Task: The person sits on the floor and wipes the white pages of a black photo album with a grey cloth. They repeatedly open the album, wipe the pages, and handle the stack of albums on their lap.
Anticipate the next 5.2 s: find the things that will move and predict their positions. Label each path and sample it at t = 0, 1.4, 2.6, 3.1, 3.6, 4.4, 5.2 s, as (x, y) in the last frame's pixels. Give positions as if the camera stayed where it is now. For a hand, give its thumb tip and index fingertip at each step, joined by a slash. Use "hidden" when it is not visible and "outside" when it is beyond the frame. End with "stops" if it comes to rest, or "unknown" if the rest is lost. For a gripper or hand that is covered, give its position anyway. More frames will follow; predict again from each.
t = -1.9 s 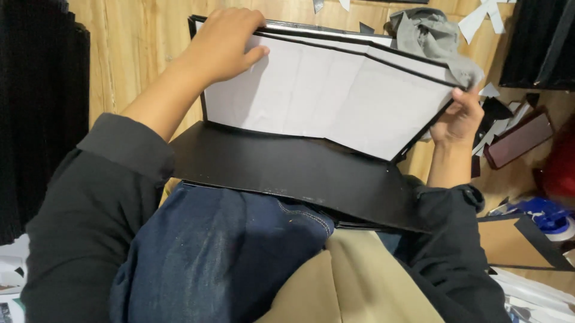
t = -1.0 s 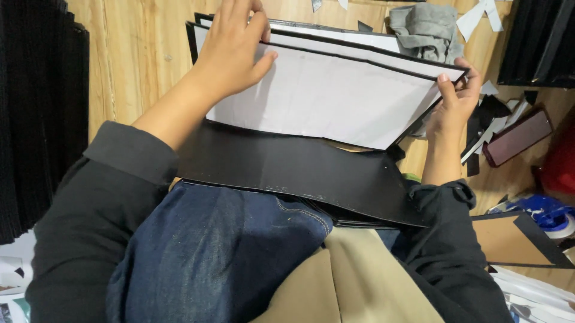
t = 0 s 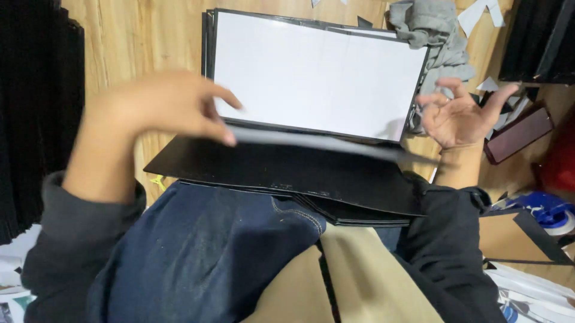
grey cloth: (436, 45) (439, 57) (397, 45) (399, 48) (398, 43) (413, 44) (415, 42)
black album cover with white lining: (314, 144) (291, 163) stops
black album cover with white lining: (314, 79) (307, 79) (304, 76) (302, 75) (302, 74) (302, 79) (304, 78)
left hand: (234, 145)/(240, 116) (224, 121)/(230, 96) (222, 129)/(241, 117) stops
right hand: (501, 90)/(434, 88) (431, 106)/(436, 97) (342, 106)/(344, 97) (344, 98)/(343, 95) (347, 91)/(354, 79) (341, 101)/(345, 85) (354, 89)/(354, 83)

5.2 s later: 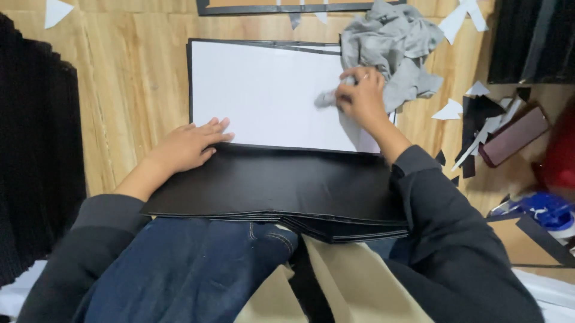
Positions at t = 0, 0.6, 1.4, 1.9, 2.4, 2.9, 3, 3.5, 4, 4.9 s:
grey cloth: (393, 52) (397, 51) (389, 55) (382, 54) (382, 48) (388, 53) (405, 46) (395, 74) (391, 81) (397, 64)
black album cover with white lining: (286, 96) (282, 94) (274, 96) (272, 92) (270, 94) (275, 93) (277, 96) (277, 93) (276, 97) (275, 85)
right hand: (339, 100)/(339, 95) (337, 59)/(347, 55) (330, 67)/(340, 64) (332, 106)/(330, 102) (330, 61)/(333, 59) (365, 92)/(364, 84) (370, 76)/(375, 71) (364, 137)/(366, 133) (361, 150)/(363, 146) (360, 124)/(359, 125)

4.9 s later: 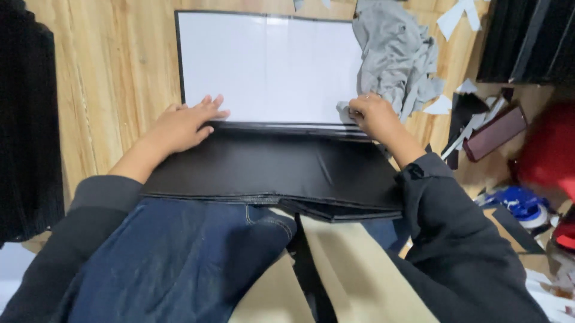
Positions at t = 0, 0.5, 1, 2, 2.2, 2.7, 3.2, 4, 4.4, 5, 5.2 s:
grey cloth: (395, 58) (399, 61) (423, 34) (424, 50) (425, 48) (421, 48) (426, 47) (429, 48) (424, 46) (420, 52) (419, 50)
right hand: (356, 116)/(355, 117) (424, 110)/(428, 102) (453, 37)/(461, 22) (345, 50)/(342, 34) (351, 52)/(339, 36) (346, 56)/(337, 33) (360, 58)/(347, 36) (368, 57)/(364, 28) (354, 57)/(353, 29) (340, 51)/(332, 25) (338, 58)/(327, 35)

